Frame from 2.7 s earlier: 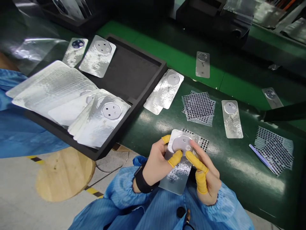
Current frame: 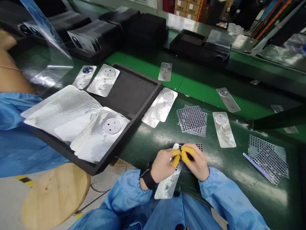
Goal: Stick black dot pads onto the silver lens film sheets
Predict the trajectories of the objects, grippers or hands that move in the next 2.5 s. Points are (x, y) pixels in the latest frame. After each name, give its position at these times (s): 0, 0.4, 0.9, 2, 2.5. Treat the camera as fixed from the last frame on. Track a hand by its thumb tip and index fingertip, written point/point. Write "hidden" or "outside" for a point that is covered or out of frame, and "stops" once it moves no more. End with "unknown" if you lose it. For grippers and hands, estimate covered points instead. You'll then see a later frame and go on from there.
silver lens film sheet: (170, 174) (161, 156) (169, 168) (180, 171) (175, 175)
left hand: (176, 158)/(184, 157) (160, 148)/(151, 130) (173, 161)/(178, 160) (184, 157)/(180, 156) (183, 156)/(176, 155)
right hand: (183, 151)/(181, 150) (181, 148)/(179, 149) (176, 167)/(171, 158) (183, 175)/(177, 170) (188, 160)/(190, 143)

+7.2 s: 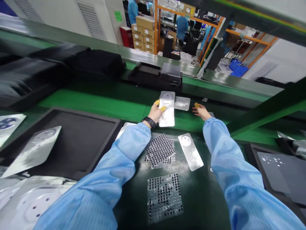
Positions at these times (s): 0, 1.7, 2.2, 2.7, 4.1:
silver lens film sheet: (167, 109) (126, 149) (126, 150) (127, 149) (118, 152)
small stack of silver lens film sheets: (125, 130) (130, 148) (132, 148) (134, 146) (127, 144)
silver lens film sheet: (182, 103) (128, 148) (129, 148) (131, 147) (123, 148)
left hand: (166, 108)/(163, 100) (123, 142)/(121, 139) (122, 145)/(119, 145) (123, 143)/(120, 140) (110, 168)/(103, 147)
right hand: (191, 101)/(189, 102) (128, 141)/(130, 131) (121, 131)/(129, 121) (116, 134)/(122, 128) (112, 166)/(114, 152)

